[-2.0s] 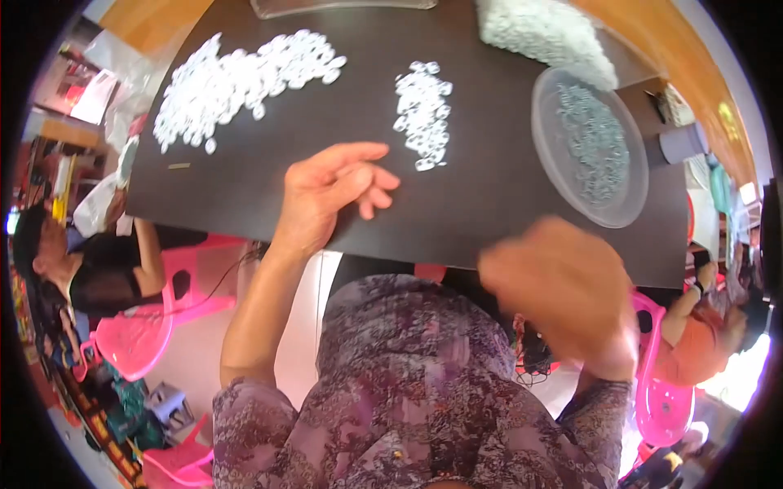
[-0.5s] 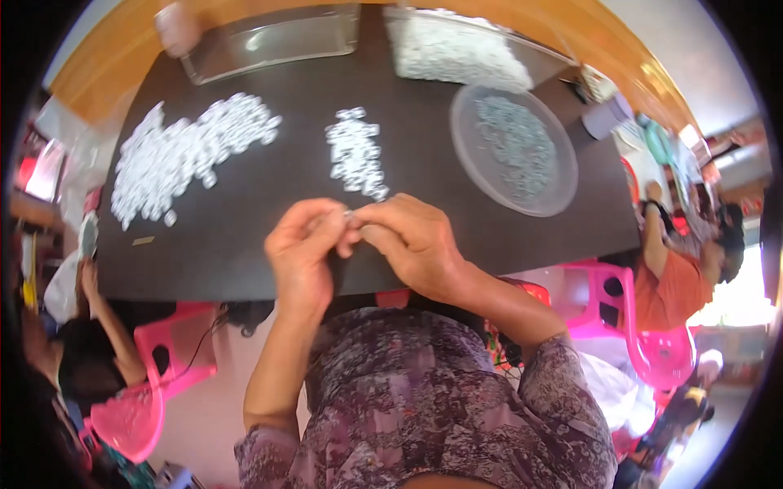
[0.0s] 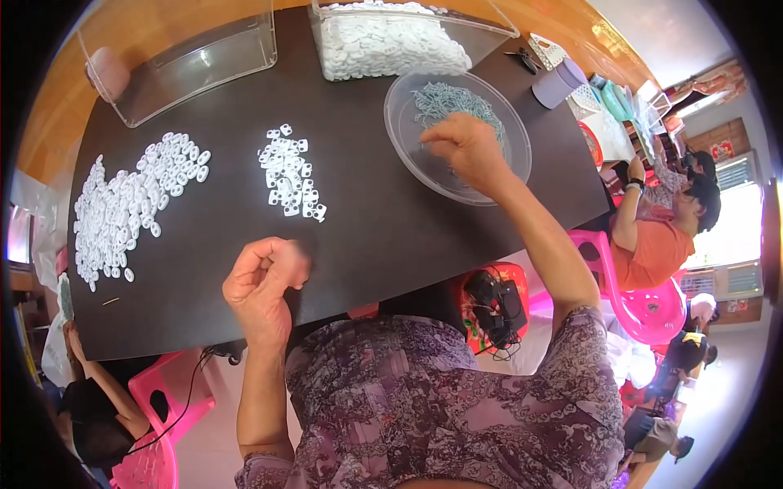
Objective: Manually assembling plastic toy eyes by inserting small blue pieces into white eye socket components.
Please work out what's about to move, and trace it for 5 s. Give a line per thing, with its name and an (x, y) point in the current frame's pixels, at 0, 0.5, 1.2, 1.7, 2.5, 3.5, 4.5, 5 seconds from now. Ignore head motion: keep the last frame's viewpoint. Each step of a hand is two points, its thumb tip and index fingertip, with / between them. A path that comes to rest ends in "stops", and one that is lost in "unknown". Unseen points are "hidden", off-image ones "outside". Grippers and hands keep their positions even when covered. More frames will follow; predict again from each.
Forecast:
white square plastic insert: hidden hidden hidden hidden (297, 256) (285, 265) (253, 252) (242, 260)
small blue-grey spring: hidden hidden (406, 137) (377, 167) (309, 245) (293, 263) (257, 244) (246, 253)
right hand: (436, 146)/(430, 139) (424, 140)/(422, 137) (417, 144)/(416, 138) (415, 137)/(419, 140) (324, 244)/(317, 235) (301, 261)/(296, 253) (273, 233)/(265, 233) (223, 143)/(214, 134)

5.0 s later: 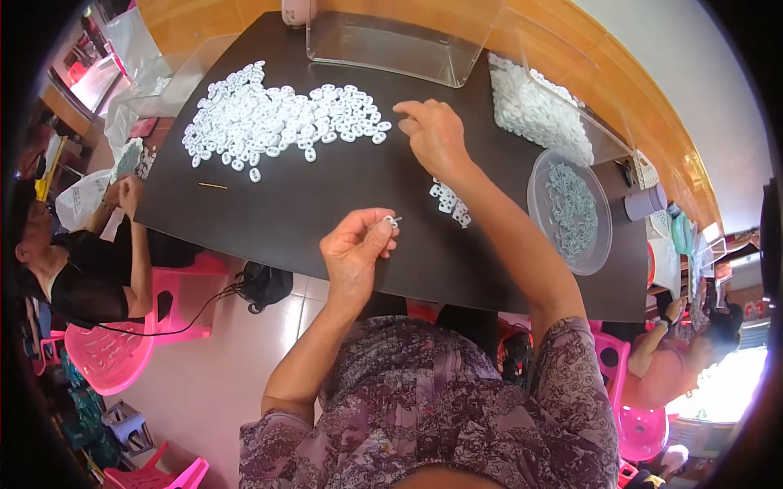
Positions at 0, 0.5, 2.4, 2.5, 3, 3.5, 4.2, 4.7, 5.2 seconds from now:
white square plastic insert: (391, 221) (392, 220) (456, 235) (453, 235) (448, 234) (451, 234) (453, 237) (452, 243) (453, 246)
small blue-grey spring: (399, 218) (400, 218) (463, 234) (461, 234) hidden hidden hidden hidden hidden
white oval plastic socket: (383, 126) (390, 128) (475, 228) (473, 228) (461, 229) (460, 230) (461, 233) (456, 236) (456, 239)
left hand: (387, 220)/(390, 216) (389, 221)/(390, 214) (454, 239)/(456, 224) (453, 239)/(454, 225) (448, 237)/(449, 226) (451, 237)/(453, 219) (456, 239)/(455, 221) (445, 237)/(448, 224) (445, 242)/(450, 229)
right hand: (405, 124)/(399, 113) (393, 129)/(396, 122) (482, 231)/(476, 217) (479, 230)/(474, 218) (467, 232)/(462, 222) (469, 235)/(464, 223) (469, 239)/(463, 227) (454, 254)/(461, 227) (458, 254)/(464, 229)

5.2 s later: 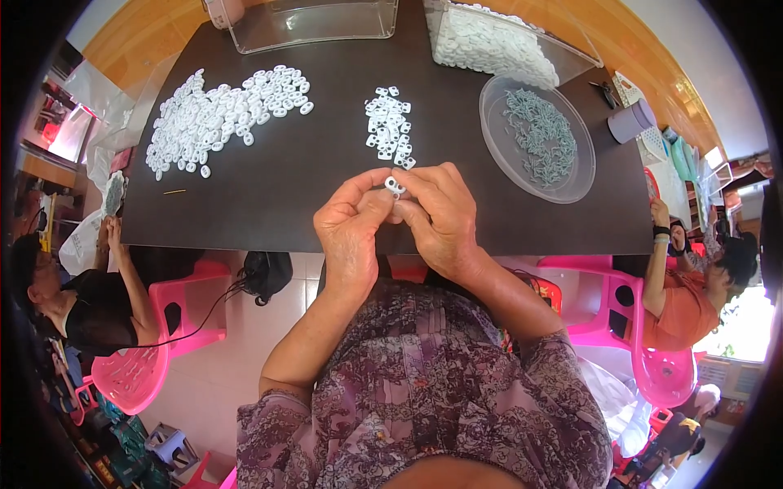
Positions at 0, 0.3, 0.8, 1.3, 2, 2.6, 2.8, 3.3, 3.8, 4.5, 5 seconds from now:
white square plastic insert: (395, 193) (396, 198) (397, 201) (396, 209) (396, 204) (392, 196) (391, 196) (384, 203) (384, 206) (434, 139) hidden
white oval plastic socket: (394, 185) (395, 190) (399, 191) (394, 197) (392, 194) (393, 188) (392, 189) (384, 192) (382, 201) (435, 135) hidden
left hand: (383, 190)/(388, 176) (384, 189)/(390, 178) (389, 197)/(392, 180) (391, 204)/(388, 184) (383, 202)/(384, 184) (379, 188)/(383, 177) (375, 191)/(380, 177) (366, 197)/(372, 182) (367, 204)/(372, 193) (372, 201)/(377, 184) (336, 300)/(349, 298)
right hand: (404, 201)/(400, 172) (405, 203)/(400, 175) (409, 204)/(406, 181) (409, 201)/(401, 188) (399, 213)/(399, 185) (397, 200)/(397, 177) (396, 201)/(398, 178) (380, 207)/(391, 182) (376, 210)/(389, 187) (446, 139)/(447, 129) outside

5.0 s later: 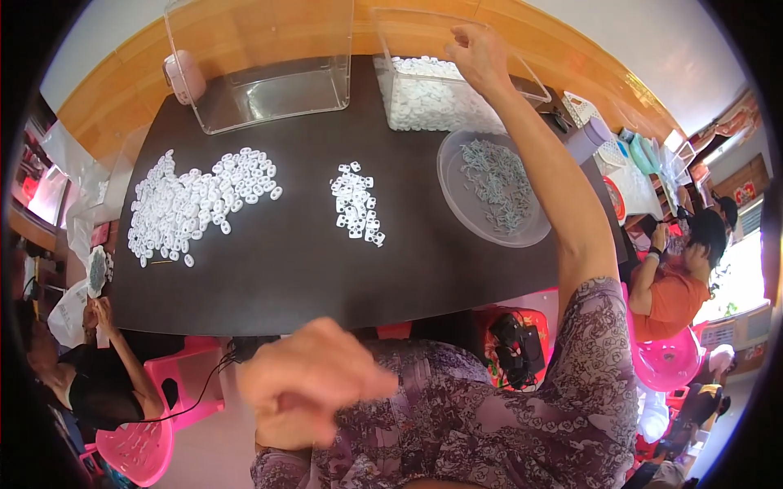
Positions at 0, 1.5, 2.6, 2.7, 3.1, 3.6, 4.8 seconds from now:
white square plastic insert: hidden hidden (343, 235) (352, 238) (370, 254) (370, 260) (342, 257)
small blue-grey spring: hidden hidden (438, 211) (412, 228) (396, 240) (376, 255) (348, 255)
left hand: (334, 390)/(344, 389) (311, 243)/(311, 240) (345, 237)/(340, 235) (354, 239)/(354, 240) (369, 253)/(372, 253) (372, 260)/(371, 261) (342, 259)/(345, 256)
right hand: (449, 45)/(454, 33) (461, 178)/(466, 178) (449, 212)/(444, 207) (424, 229)/(419, 221) unknown

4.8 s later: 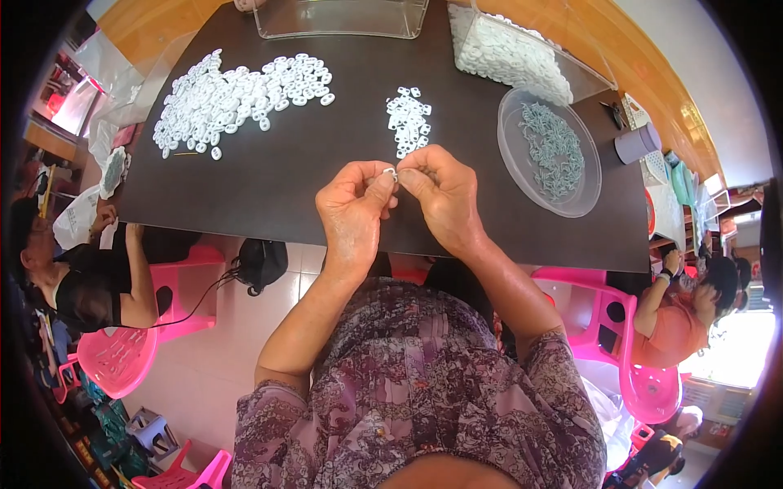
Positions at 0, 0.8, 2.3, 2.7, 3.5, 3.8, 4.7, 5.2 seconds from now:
white square plastic insert: (390, 172) (322, 156) (395, 154) (411, 160) (413, 169) (410, 171) stops
small blue-grey spring: (396, 172) (331, 151) (404, 155) (420, 164) (421, 168) (419, 169) hidden hidden
white oval plastic socket: (327, 99) (327, 99) (419, 154) (439, 161) (430, 161) (425, 162) (415, 169) (414, 170)
left hand: (390, 174)/(393, 172) (322, 153)/(326, 153) (390, 154)/(396, 150) (410, 161)/(412, 154) (414, 170)/(414, 162) (411, 171)/(412, 165) (412, 174)/(408, 156) (407, 171)/(410, 155)
right hand: (404, 174)/(402, 170) (349, 104)/(346, 96) (419, 161)/(417, 149) (442, 165)/(439, 149) (440, 163)/(432, 151) (435, 164)/(428, 153) (429, 171)/(421, 160) (421, 182)/(419, 163)

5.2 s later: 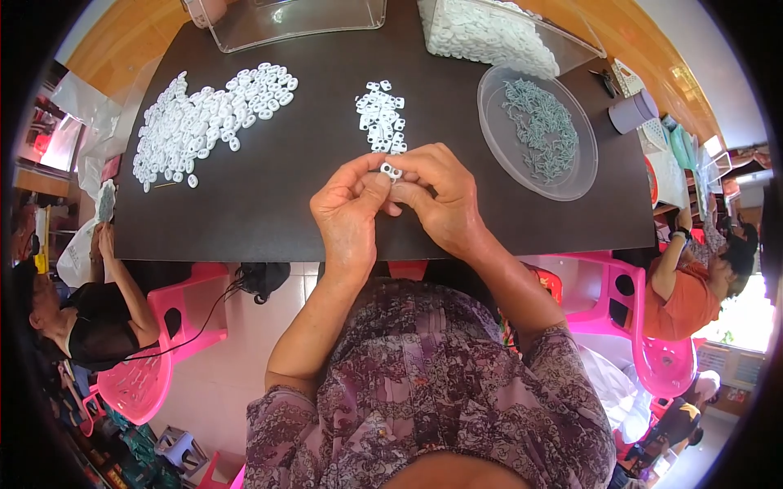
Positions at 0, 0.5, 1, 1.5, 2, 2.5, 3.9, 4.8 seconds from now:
white square plastic insert: (390, 177) (393, 179) (394, 179) (388, 182) (386, 186) (380, 185) (439, 109) hidden
white oval plastic socket: (390, 171) (393, 172) (391, 170) (386, 173) (385, 177) (379, 178) (439, 106) hidden
left hand: (383, 173)/(385, 156) (382, 169)/(387, 160) (380, 171)/(384, 160) (378, 176)/(381, 161) (375, 181)/(377, 165) (362, 181)/(371, 172) (363, 201)/(363, 178) (376, 207)/(380, 209)
right hand: (400, 183)/(395, 163) (404, 185)/(394, 158) (403, 184)/(401, 161) (399, 189)/(396, 166) (394, 192)/(393, 169) (386, 188)/(386, 167) (446, 112)/(449, 104) (536, 152)/(534, 143)

